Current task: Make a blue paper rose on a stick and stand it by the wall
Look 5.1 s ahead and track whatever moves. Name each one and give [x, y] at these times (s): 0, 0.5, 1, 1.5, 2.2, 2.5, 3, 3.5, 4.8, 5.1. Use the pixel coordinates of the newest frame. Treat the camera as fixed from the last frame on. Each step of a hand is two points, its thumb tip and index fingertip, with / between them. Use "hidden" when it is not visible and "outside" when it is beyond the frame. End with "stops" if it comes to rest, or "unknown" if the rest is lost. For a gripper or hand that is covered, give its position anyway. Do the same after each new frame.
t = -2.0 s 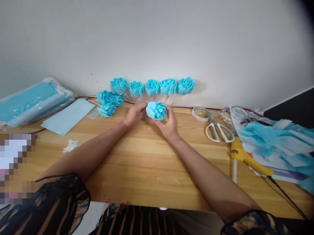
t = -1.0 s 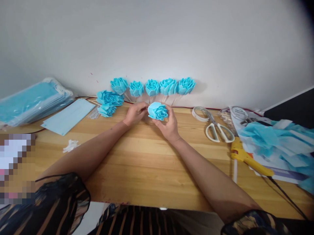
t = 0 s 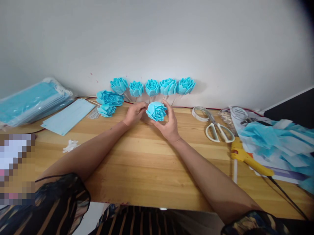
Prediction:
right hand: [150, 121]/[161, 101] [150, 120]/[156, 106] [148, 123]/[157, 103] [150, 120]/[156, 108] [150, 121]/[156, 108] [148, 122]/[157, 107] [150, 121]/[156, 107] [150, 122]/[158, 104] [150, 122]/[158, 109] [148, 127]/[157, 105]

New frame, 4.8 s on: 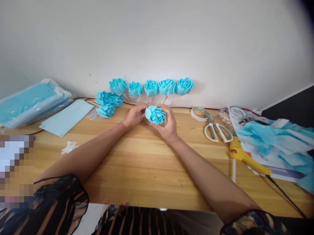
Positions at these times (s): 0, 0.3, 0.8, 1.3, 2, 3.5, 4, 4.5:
left hand: [150, 113]/[150, 113] [150, 111]/[150, 113] [153, 112]/[150, 115] [152, 110]/[150, 114] [149, 110]/[151, 110] [146, 109]/[148, 111] [145, 109]/[148, 111] [144, 107]/[147, 107]
right hand: [149, 122]/[157, 109] [147, 128]/[156, 105] [150, 121]/[157, 106] [147, 124]/[158, 100] [153, 117]/[158, 105] [148, 119]/[158, 98] [147, 120]/[158, 99] [156, 114]/[159, 102]

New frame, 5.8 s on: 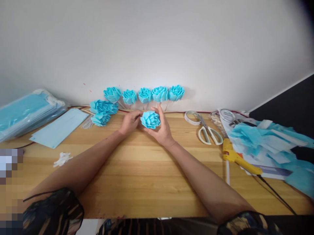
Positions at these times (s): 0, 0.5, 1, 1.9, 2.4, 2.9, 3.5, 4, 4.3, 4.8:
blue paper rose on a stick: [150, 119] [151, 121] [150, 119] [151, 117] [152, 120] [152, 117] [153, 119] [153, 121] [146, 101] [83, 63]
left hand: [140, 118]/[145, 118] [142, 118]/[145, 118] [141, 117]/[144, 118] [142, 116]/[144, 118] [143, 118]/[145, 119] [141, 116]/[145, 118] [143, 117]/[145, 118] [143, 116]/[146, 119] [133, 101]/[133, 106] [71, 63]/[68, 72]
right hand: [143, 129]/[157, 104] [145, 126]/[154, 106] [143, 129]/[155, 104] [145, 127]/[153, 109] [145, 126]/[154, 114] [145, 127]/[155, 107] [146, 125]/[153, 113] [148, 123]/[146, 117] stops

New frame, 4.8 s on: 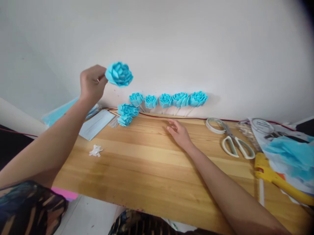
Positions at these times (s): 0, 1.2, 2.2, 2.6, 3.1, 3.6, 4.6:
blue paper rose on a stick: [119, 74] [120, 97] [119, 92] [111, 81] [122, 92] [126, 94] [127, 95]
left hand: [111, 75]/[107, 81] [113, 102]/[116, 103] [116, 100]/[119, 102] [111, 92]/[114, 94] [117, 100]/[120, 101] [119, 100]/[122, 102] [119, 102]/[121, 101]

